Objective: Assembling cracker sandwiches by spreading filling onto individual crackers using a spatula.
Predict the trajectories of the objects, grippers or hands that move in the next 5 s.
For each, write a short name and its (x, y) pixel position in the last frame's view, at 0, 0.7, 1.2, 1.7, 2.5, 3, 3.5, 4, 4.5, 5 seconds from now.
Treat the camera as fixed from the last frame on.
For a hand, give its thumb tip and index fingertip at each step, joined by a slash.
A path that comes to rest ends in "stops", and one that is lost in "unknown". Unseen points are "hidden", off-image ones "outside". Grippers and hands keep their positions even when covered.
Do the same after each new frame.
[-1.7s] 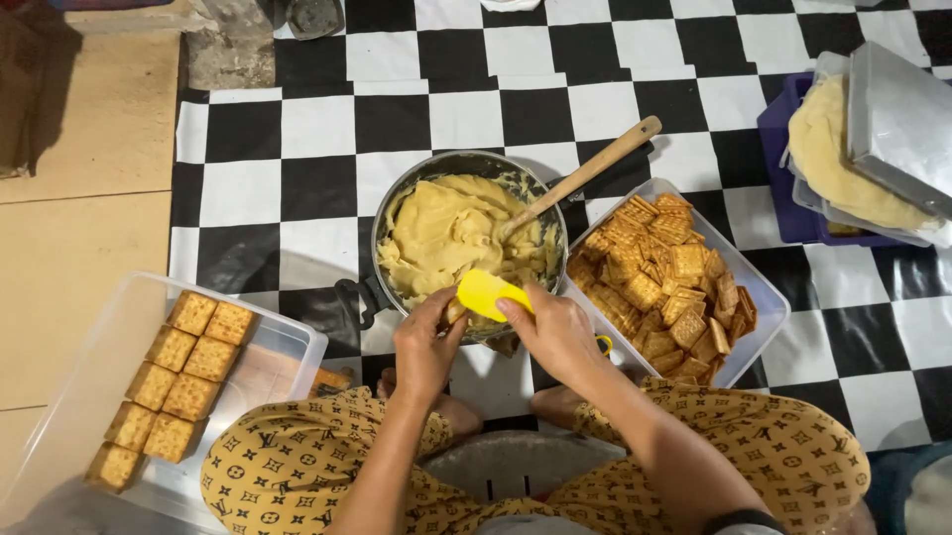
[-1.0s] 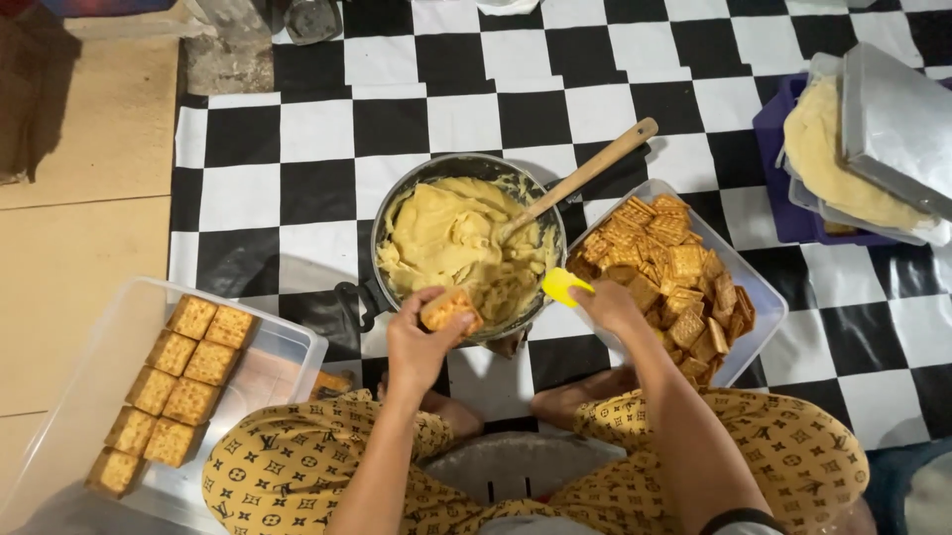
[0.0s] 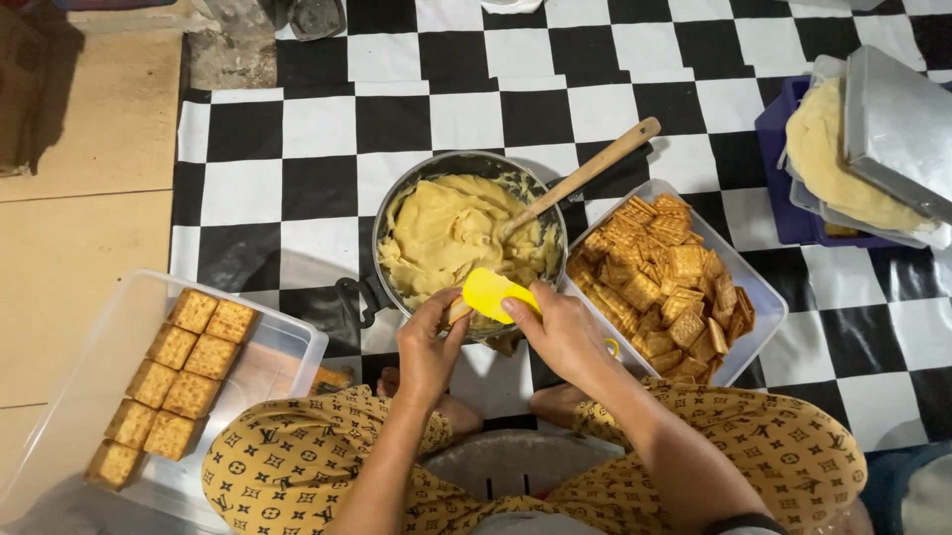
yellow spatula: (509, 300) (568, 283) (508, 303) (520, 300) (603, 280) (508, 304) (542, 278) (588, 292) (580, 269) (543, 280)
filled cracker sandwich: (458, 309) (455, 303) (455, 311) (461, 314) (456, 313) (452, 313) (466, 315) (413, 299) (140, 393) (172, 441)
left hand: (468, 314)/(457, 291) (466, 309)/(449, 286) (468, 315)/(457, 292) (475, 320)/(465, 300) (475, 322)/(444, 289) (466, 321)/(452, 300) (477, 329)/(461, 311) (393, 310)/(403, 302) (68, 444)/(75, 435) (135, 480)/(112, 490)
right hand: (508, 304)/(529, 308) (564, 288)/(580, 298) (503, 304)/(531, 315) (515, 303)/(539, 319) (596, 279)/(619, 285) (505, 308)/(528, 309) (536, 283)/(555, 293) (587, 296)/(602, 306) (580, 276)/(607, 281) (546, 287)/(578, 295)

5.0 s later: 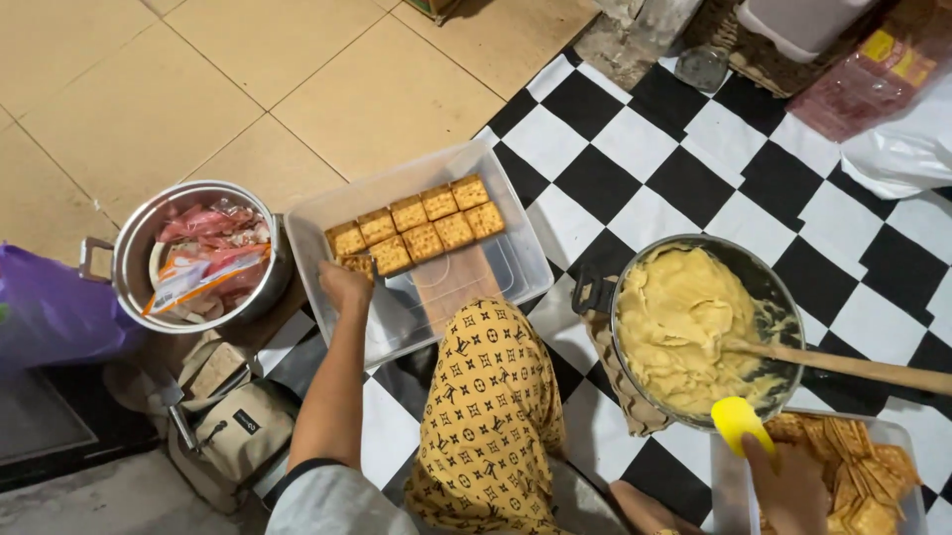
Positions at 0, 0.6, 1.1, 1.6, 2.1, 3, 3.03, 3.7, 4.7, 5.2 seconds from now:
yellow spatula: (747, 432) (692, 417) (693, 421) (701, 424) (702, 430) (859, 493) (888, 512) outside (826, 456) (755, 406)
square cracker: hidden hidden hidden hidden hidden hidden hidden hidden (752, 461) (619, 327)
left hand: (353, 277)/(337, 270) (354, 270)/(347, 269) (356, 264)/(350, 263) (326, 284)/(286, 253) (326, 306)/(309, 282) (359, 296)/(319, 263) (354, 294)/(318, 267) (802, 493)/(823, 480) (723, 483)/(728, 402) (624, 323)/(609, 320)
right hand: (750, 442)/(767, 475) (695, 426)/(711, 449) (696, 428)/(709, 454) (705, 431)/(716, 449) (705, 439)/(716, 457) (878, 524)/(896, 510) (902, 533)/(925, 514) outside (793, 462)/(811, 466) (757, 408)/(759, 405)

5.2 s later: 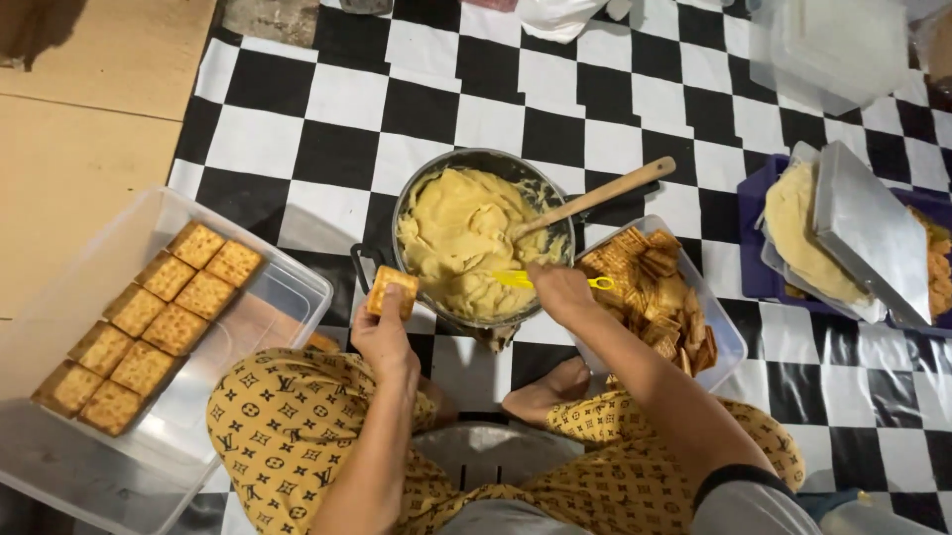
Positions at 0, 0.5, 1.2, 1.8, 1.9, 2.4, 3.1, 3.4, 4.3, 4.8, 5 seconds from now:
yellow spatula: (533, 281) (490, 298) (470, 275) (497, 281) (501, 285) (558, 269) (511, 287) (551, 262) (520, 293) (523, 310) (531, 306)
square cracker: (391, 293) (409, 302) (360, 289) (463, 288) (462, 289) (458, 279) (462, 282) (459, 288) (456, 291) (441, 288) (444, 291)
left hand: (390, 287)/(380, 291) (405, 291)/(402, 298) (355, 281)/(350, 280) (439, 274)/(458, 269) (435, 274)/(456, 269) (433, 268)/(452, 263) (431, 274)/(450, 265) (433, 274)/(455, 276) (435, 289)/(450, 285) (419, 282)/(433, 275) (415, 284)/(428, 282)
right hand: (534, 282)/(536, 277) (480, 291)/(488, 293) (471, 266)/(465, 272) (517, 301)/(506, 279) (524, 304)/(509, 282) (588, 286)/(576, 275) (537, 296)/(529, 283) (554, 278)/(553, 273) (542, 299)/(529, 292) (545, 299)/(537, 293) (621, 283)/(619, 288)

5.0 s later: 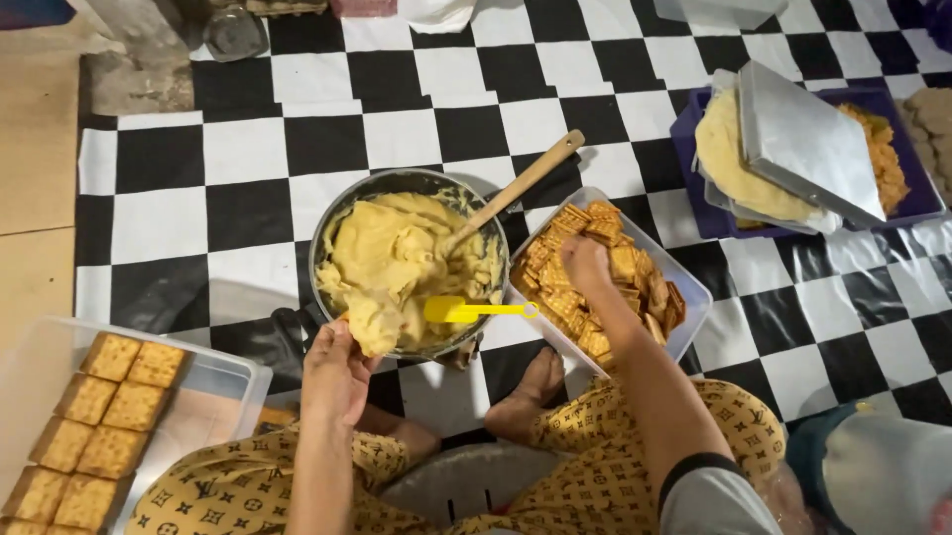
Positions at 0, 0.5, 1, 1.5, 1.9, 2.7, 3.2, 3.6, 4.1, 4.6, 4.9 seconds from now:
yellow spatula: (476, 309) (476, 309) (476, 309) hidden hidden hidden hidden (460, 310) (445, 307) (457, 288) (442, 320)
square cracker: (369, 325) (380, 323) (401, 328) (411, 347) (421, 351) (418, 358) (420, 358) (390, 356) (381, 354) (378, 338) (382, 341)
square cracker: hidden hidden (483, 289) (407, 337) (418, 340) (416, 349) (418, 348) (388, 347) (379, 346) (384, 343) (388, 348)
left hand: (335, 328)/(349, 321) (338, 325)/(355, 317) (348, 322)/(383, 312) (409, 349)/(391, 330) (425, 360)/(400, 330) (423, 354)/(404, 337) (424, 353)/(406, 339) (399, 342)/(384, 338) (391, 338)/(376, 339) (396, 346)/(370, 328) (396, 348)/(375, 326)
right hand: (563, 251)/(563, 257) (569, 276)/(581, 277) (520, 289)/(502, 263) (422, 344)/(430, 313) (422, 360)/(426, 329) (417, 363)/(432, 335) (427, 358)/(432, 330) (458, 305)/(464, 285) (454, 312)/(456, 312) (466, 320)/(461, 301) (439, 337)/(460, 332)

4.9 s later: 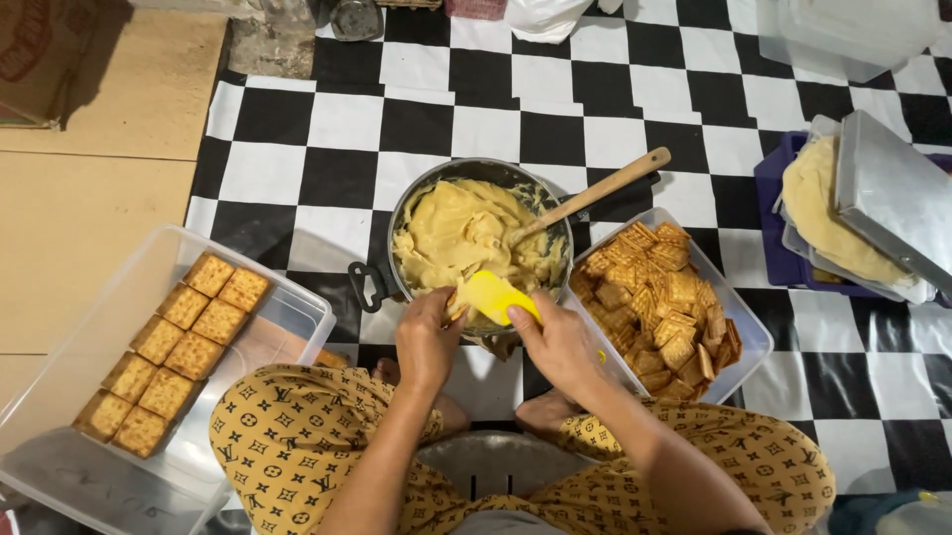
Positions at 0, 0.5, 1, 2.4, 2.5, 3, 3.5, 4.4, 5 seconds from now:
yellow spatula: (509, 303) (508, 303) (522, 292) (511, 306) (513, 305) (547, 296) (583, 305) (523, 304) (560, 288)
square cracker: (460, 314) (463, 315) (473, 311) (466, 317) (468, 315) (452, 304) (474, 311) (473, 318) (441, 300)
left hand: (466, 316)/(452, 291) (470, 315)/(461, 290) (474, 322)/(464, 294) (474, 318)/(462, 294) (477, 316)/(466, 293) (460, 297)/(444, 294) (483, 314)/(469, 295) (483, 319)/(471, 297) (460, 296)/(436, 296)
right hand: (511, 312)/(528, 314) (509, 309)/(529, 319) (522, 299)/(540, 309) (511, 312)/(527, 324) (514, 309)/(532, 322) (550, 298)/(562, 309) (584, 309)/(600, 320) (523, 309)/(539, 317) (564, 292)/(569, 311)

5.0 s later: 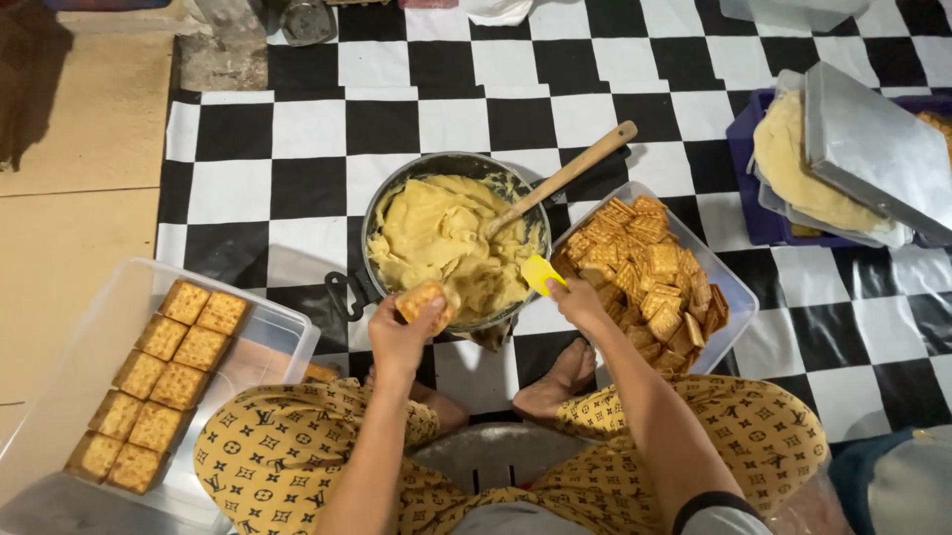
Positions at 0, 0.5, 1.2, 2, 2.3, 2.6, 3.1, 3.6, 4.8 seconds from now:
yellow spatula: (547, 279) (529, 289) (509, 305) (552, 282) (513, 304) (524, 292) (567, 285) (511, 300) (525, 289)
square cracker: (425, 309) (457, 306) (458, 313) (462, 308) (460, 310) (467, 305) (451, 304) (456, 306) (464, 301)
square cracker: (424, 305) (463, 311) (462, 319) (467, 314) (465, 316) (471, 313) (449, 310) (460, 312) (468, 307)
left hand: (442, 299)/(419, 301) (477, 321)/(456, 300) (477, 322)/(462, 300) (477, 315)/(462, 294) (475, 319)/(464, 296) (478, 315)/(467, 293) (470, 310)/(436, 287) (471, 316)/(457, 294) (475, 315)/(461, 292)
right hand: (550, 283)/(558, 301) (526, 295)/(537, 304) (506, 312)/(527, 317) (553, 287)/(564, 298) (511, 310)/(528, 314) (524, 296)/(539, 305) (564, 289)/(580, 298) (509, 305)/(530, 312) (523, 293)/(538, 300)

